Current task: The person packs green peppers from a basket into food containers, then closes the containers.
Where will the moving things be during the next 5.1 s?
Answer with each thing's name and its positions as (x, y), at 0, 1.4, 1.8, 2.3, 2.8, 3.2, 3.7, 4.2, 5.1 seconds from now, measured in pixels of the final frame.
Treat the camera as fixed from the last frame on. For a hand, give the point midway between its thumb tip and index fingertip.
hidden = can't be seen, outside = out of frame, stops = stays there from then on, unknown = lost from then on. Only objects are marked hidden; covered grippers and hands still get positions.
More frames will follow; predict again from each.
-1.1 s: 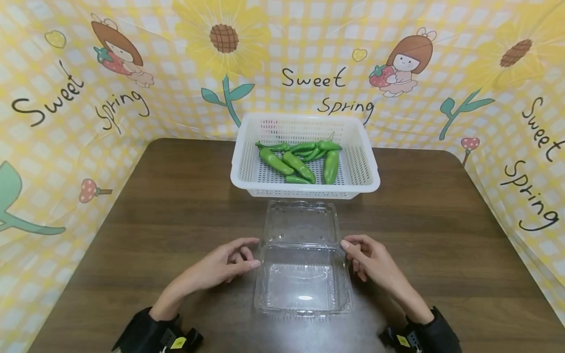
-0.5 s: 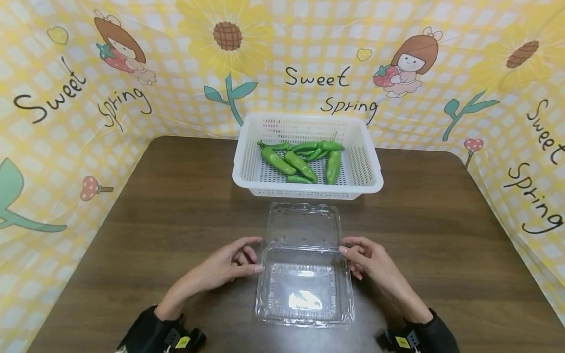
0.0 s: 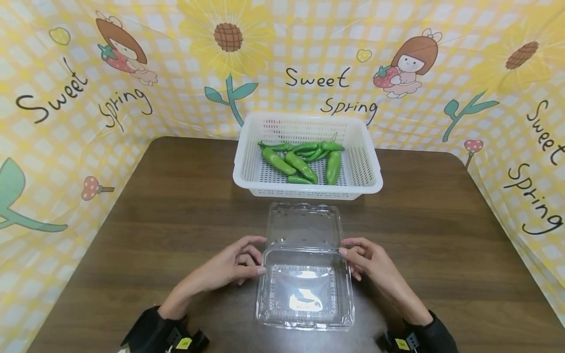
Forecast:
clear plastic clamshell container: (305, 267) (305, 269) (305, 268) (303, 261) (299, 254) (295, 249) (289, 245) (281, 242) (265, 238)
left hand: (257, 253) (258, 256) (260, 255) (260, 247) (257, 240) (253, 238) (248, 235) (243, 234) (232, 230)
right hand: (331, 245) (331, 254) (331, 254) (330, 247) (325, 241) (320, 237) (314, 232) (305, 228) (291, 223)

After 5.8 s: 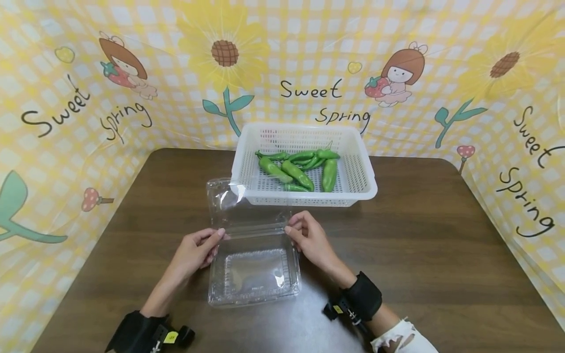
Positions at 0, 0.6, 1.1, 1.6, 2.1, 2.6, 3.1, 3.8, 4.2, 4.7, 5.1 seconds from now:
clear plastic clamshell container: (253, 241) (248, 239) (244, 239) (241, 238) stops
left hand: (219, 234) (214, 232) (211, 232) (207, 231) stops
right hand: (279, 226) (274, 223) (271, 223) (269, 222) (266, 220) (283, 224) (296, 182) (301, 136) (305, 139) (306, 144) (302, 150)

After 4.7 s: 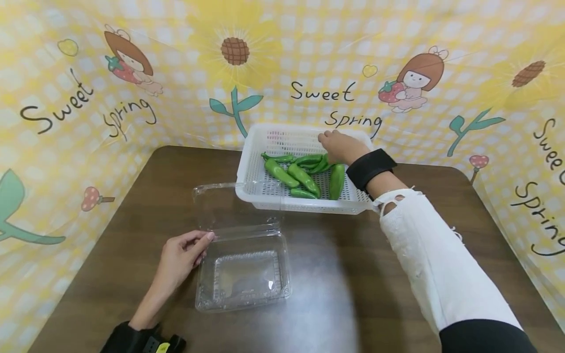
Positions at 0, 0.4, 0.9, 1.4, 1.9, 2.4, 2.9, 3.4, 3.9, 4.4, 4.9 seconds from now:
right hand: (315, 148) (310, 153) (310, 160) (308, 158) (307, 159) (306, 158) (308, 161) (309, 164) (311, 161) stops

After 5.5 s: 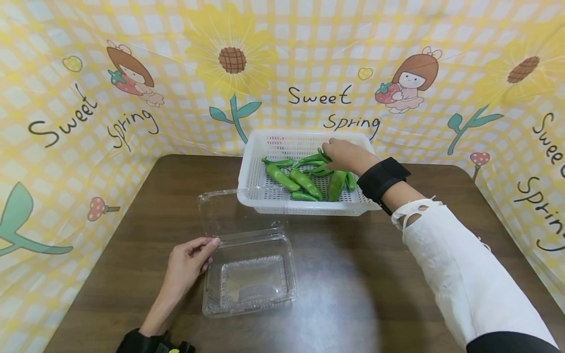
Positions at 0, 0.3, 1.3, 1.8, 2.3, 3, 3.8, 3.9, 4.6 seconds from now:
pair of slender green peppers: (321, 158) (324, 160) (330, 164) (332, 169) (336, 173) (333, 189) (293, 220) (284, 226) (260, 246)
right hand: (316, 163) (318, 166) (322, 171) (322, 177) (327, 184) (323, 199) (290, 228) (282, 232) (260, 252)

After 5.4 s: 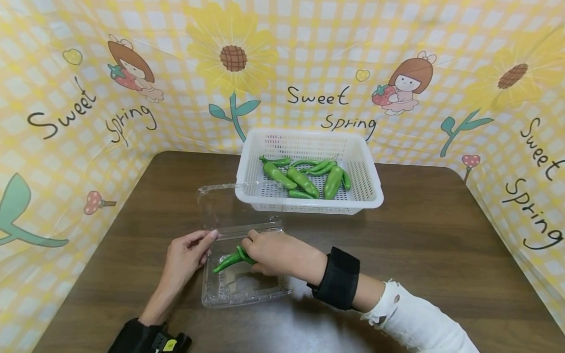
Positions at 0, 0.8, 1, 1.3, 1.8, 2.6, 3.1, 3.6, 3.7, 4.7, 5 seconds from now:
pair of slender green peppers: (243, 256) (244, 271) (244, 273) (245, 275) (245, 276) (245, 277) (245, 277) (246, 276) (246, 276) (247, 280) (249, 285)
right hand: (243, 260) (245, 273) (245, 277) (245, 280) (244, 283) (243, 282) (243, 282) (243, 282) (243, 282) (247, 283) (248, 282)

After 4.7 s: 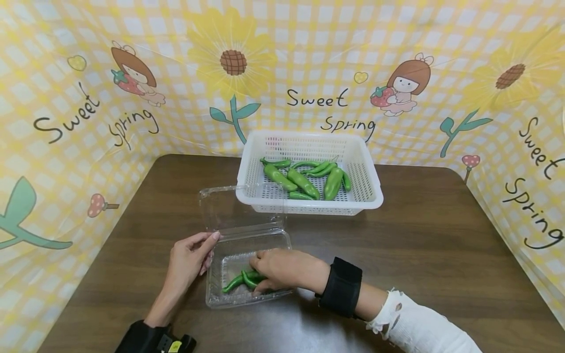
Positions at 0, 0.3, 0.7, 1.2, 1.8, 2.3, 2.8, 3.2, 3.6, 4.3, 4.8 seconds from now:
right hand: (247, 283) (248, 283) (250, 281) (250, 271) (257, 249) (277, 218) (295, 183) (303, 165) (311, 151) (304, 145) (306, 152)

